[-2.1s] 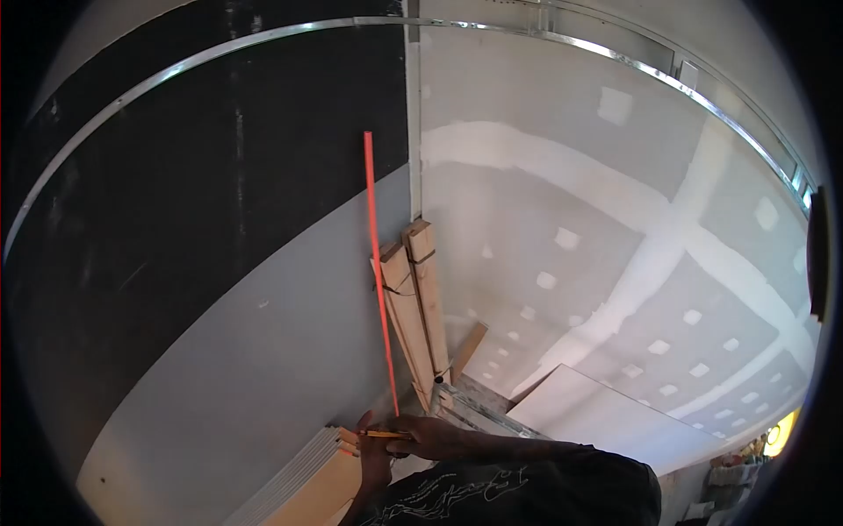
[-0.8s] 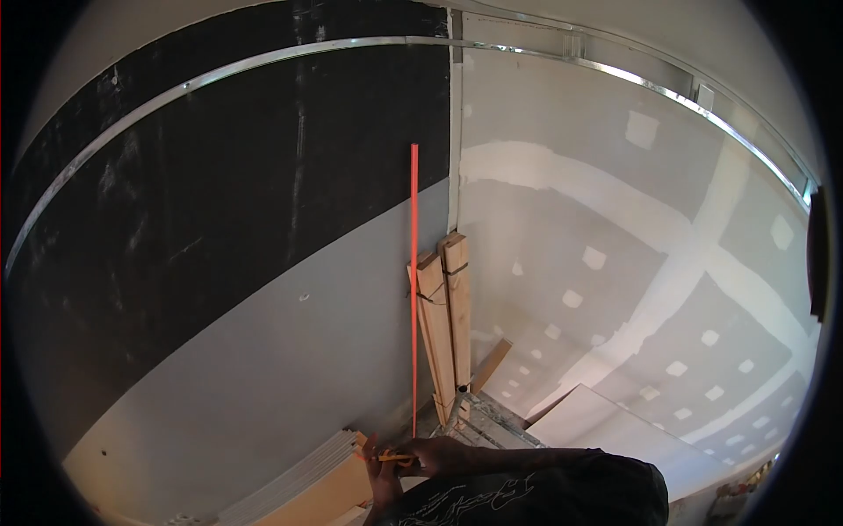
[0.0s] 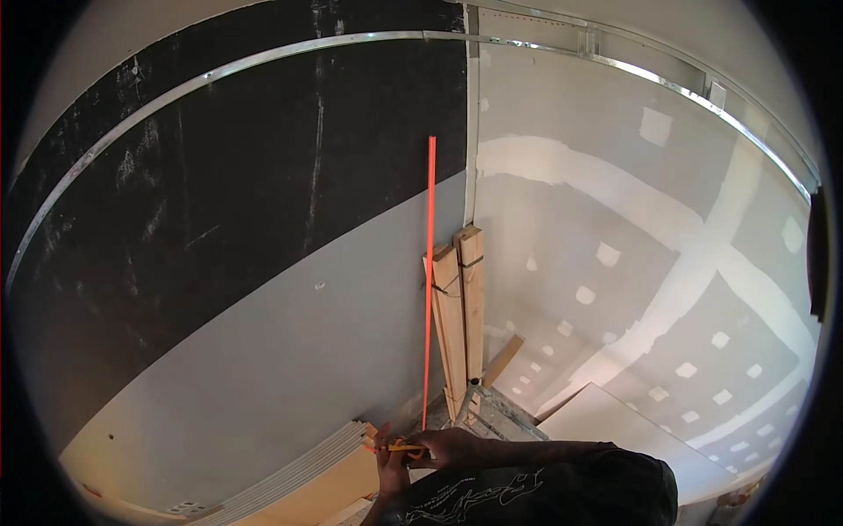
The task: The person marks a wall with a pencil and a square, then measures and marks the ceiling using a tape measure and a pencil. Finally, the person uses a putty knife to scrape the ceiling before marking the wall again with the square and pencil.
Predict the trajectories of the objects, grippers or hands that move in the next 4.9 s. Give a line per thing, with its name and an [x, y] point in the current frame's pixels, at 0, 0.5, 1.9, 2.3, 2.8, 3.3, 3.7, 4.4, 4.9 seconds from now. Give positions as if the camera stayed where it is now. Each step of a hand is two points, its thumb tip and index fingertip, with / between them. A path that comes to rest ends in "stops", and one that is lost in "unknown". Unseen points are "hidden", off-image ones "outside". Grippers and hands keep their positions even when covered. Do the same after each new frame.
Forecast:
yellow pencil: [403, 447] [416, 442] [483, 365] [468, 373] [442, 367] [415, 404] [442, 431] [472, 463] [439, 489]
black and yellow tape measure: [415, 456] [428, 453] [493, 384] [485, 387] [456, 400] [435, 430] [451, 440] [465, 468] [445, 485]
left hand: [400, 444]/[390, 427] [413, 442]/[411, 430] [486, 382]/[487, 373] [476, 384]/[479, 377] [443, 388]/[439, 379] [419, 421]/[409, 413] [438, 436]/[421, 431] [461, 463]/[444, 472] [444, 487]/[425, 494]
right hand: [412, 468]/[411, 445] [426, 460]/[424, 444] [493, 378]/[484, 364] [485, 382]/[476, 370] [454, 371]/[451, 366] [421, 409]/[415, 406] [455, 439]/[433, 428] [480, 465]/[454, 464] [458, 494]/[433, 484]

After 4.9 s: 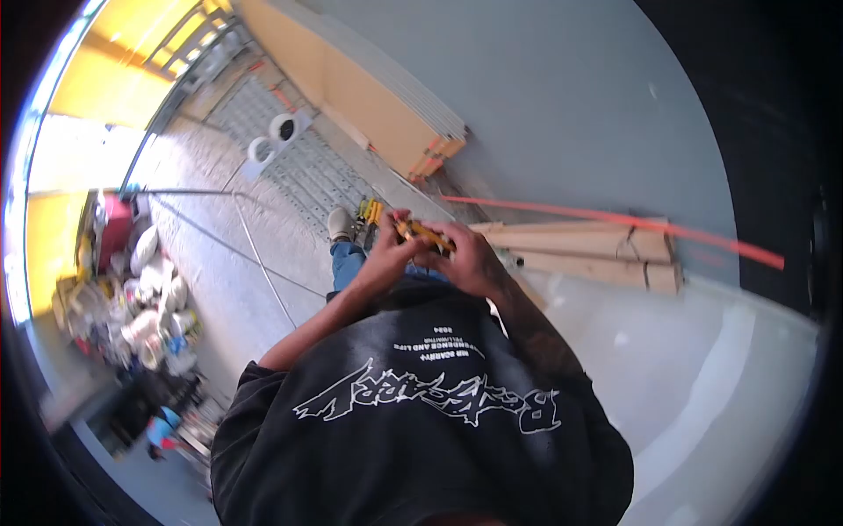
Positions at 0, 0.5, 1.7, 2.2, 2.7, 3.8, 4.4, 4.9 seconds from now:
yellow pencil: [424, 233] [482, 226] [447, 231] [415, 236] [427, 230] [409, 236] [376, 232] [364, 228]
black and yellow tape measure: [428, 239] [451, 251] [420, 257] [404, 261] [421, 261] [415, 255] [400, 254] [394, 247]
left hand: [425, 238]/[410, 212] [470, 216]/[475, 224] [394, 261]/[397, 263] [383, 266]/[379, 265] [381, 265]/[382, 263] [398, 268]/[394, 266] [373, 257]/[368, 260] [337, 252]/[329, 239]
right hand: [418, 260]/[431, 223] [463, 239]/[467, 230] [448, 244]/[436, 250] [411, 244]/[415, 247] [427, 243]/[424, 248] [412, 251]/[415, 255] [375, 250]/[392, 237] [366, 233]/[379, 225]

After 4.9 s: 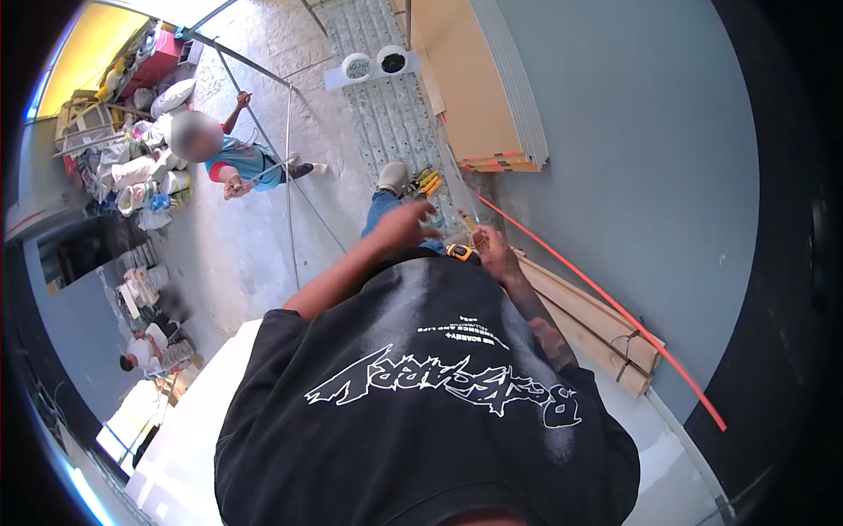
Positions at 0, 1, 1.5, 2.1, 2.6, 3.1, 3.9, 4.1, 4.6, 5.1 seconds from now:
yellow pencil: [469, 226] [325, 120] [442, 52] [685, 304] [692, 450] [694, 444] [689, 445] [678, 464] [706, 464] hidden
metal try square: hidden [270, 130] [465, 22] [706, 277] [716, 440] [716, 435] [711, 432] [690, 445] [704, 430] hidden
left hand: [437, 236]/[431, 216] [309, 145]/[313, 151] [454, 154]/[455, 152] [705, 250]/[731, 247] [736, 416]/[750, 433] [738, 413]/[751, 429] [733, 407]/[744, 422] [718, 415]/[726, 431] [739, 383]/[740, 388] unknown
right hand: [474, 235]/[480, 229] [345, 133]/[351, 119] [446, 78]/[472, 47] [671, 313]/[699, 298] [690, 447]/[709, 439] [693, 445]/[712, 431] [687, 444]/[707, 432] [677, 460]/[693, 441] [711, 454]/[718, 438] unknown

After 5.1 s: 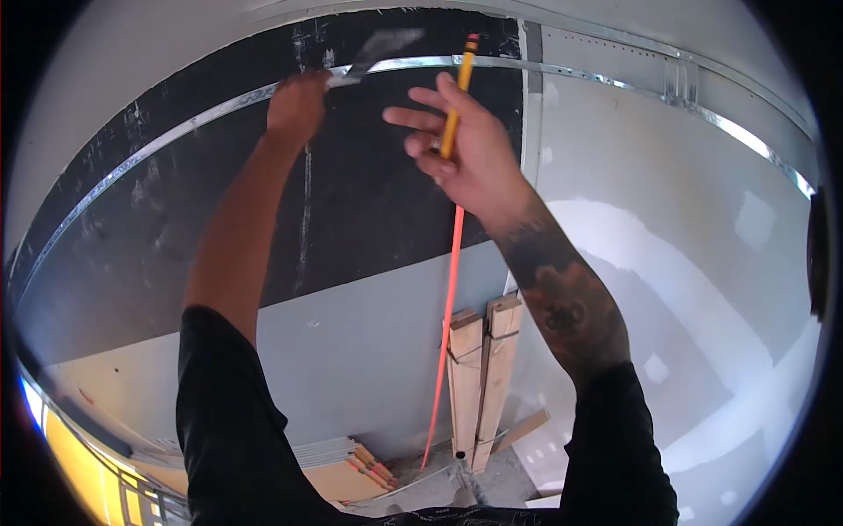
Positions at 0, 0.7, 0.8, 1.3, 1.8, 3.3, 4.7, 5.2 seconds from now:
yellow pencil: [458, 97] [535, 153] [534, 152] [538, 155] [542, 166] [469, 85] [420, 43] [421, 43]
metal try square: [375, 53] [375, 13] [372, 9] [379, 3] [380, 35] [374, 69] stops
left hand: [316, 93]/[323, 84] [338, 44]/[346, 35] [336, 44]/[345, 35] [340, 29]/[348, 18] stops
right hand: [451, 78]/[415, 95] [529, 149]/[495, 159] [528, 147]/[494, 157] [530, 152]/[498, 158] [533, 165]/[501, 169] [453, 75]/[432, 83] [406, 36]/[408, 27] [406, 36]/[407, 27]

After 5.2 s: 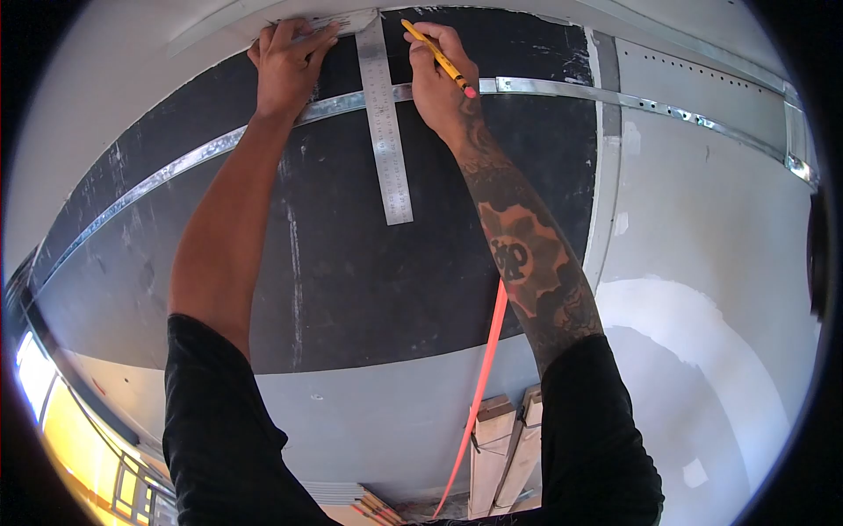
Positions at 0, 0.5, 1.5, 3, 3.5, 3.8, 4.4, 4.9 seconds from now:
yellow pencil: [440, 57] [430, 57] [416, 64] [420, 53] [415, 66] [439, 82] [418, 196] [452, 151]
right hand: [415, 45]/[417, 31] [405, 48]/[412, 30] [393, 52]/[391, 30] [396, 43]/[398, 26] [395, 61]/[392, 44] [412, 80]/[411, 63] [393, 225]/[413, 222] [407, 184]/[418, 170]

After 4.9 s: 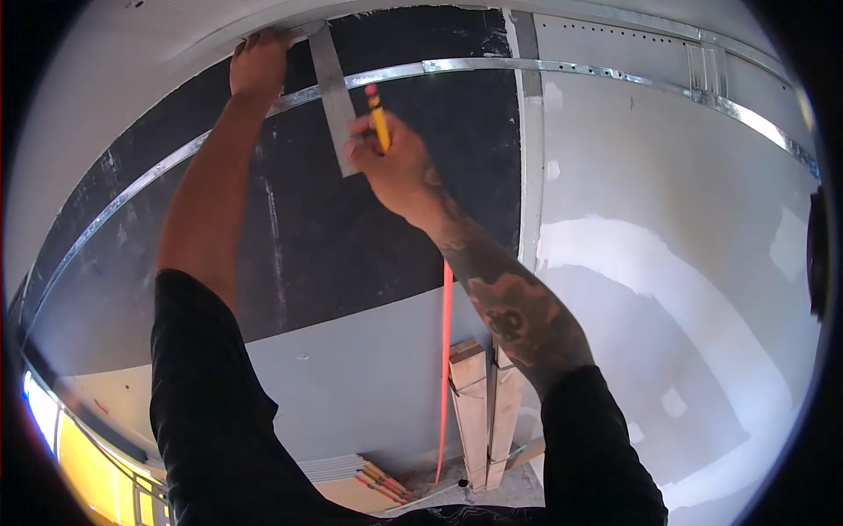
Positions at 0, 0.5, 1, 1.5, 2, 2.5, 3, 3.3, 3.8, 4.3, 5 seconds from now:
yellow pencil: [379, 121] outside hidden hidden hidden hidden outside outside outside outside outside
metal try square: [332, 87] [315, 10] [311, 16] [312, 14] [313, 13] [311, 17] [312, 8] [313, 10] [313, 9] outside outside
left hand: [280, 48]/[284, 35] [279, 43]/[282, 31] [298, 38]/[279, 29] [311, 36]/[280, 30] stops
right hand: [351, 147]/[358, 137] [336, 5]/[351, 1] outside outside outside outside outside outside/[414, 7] outside outside outside

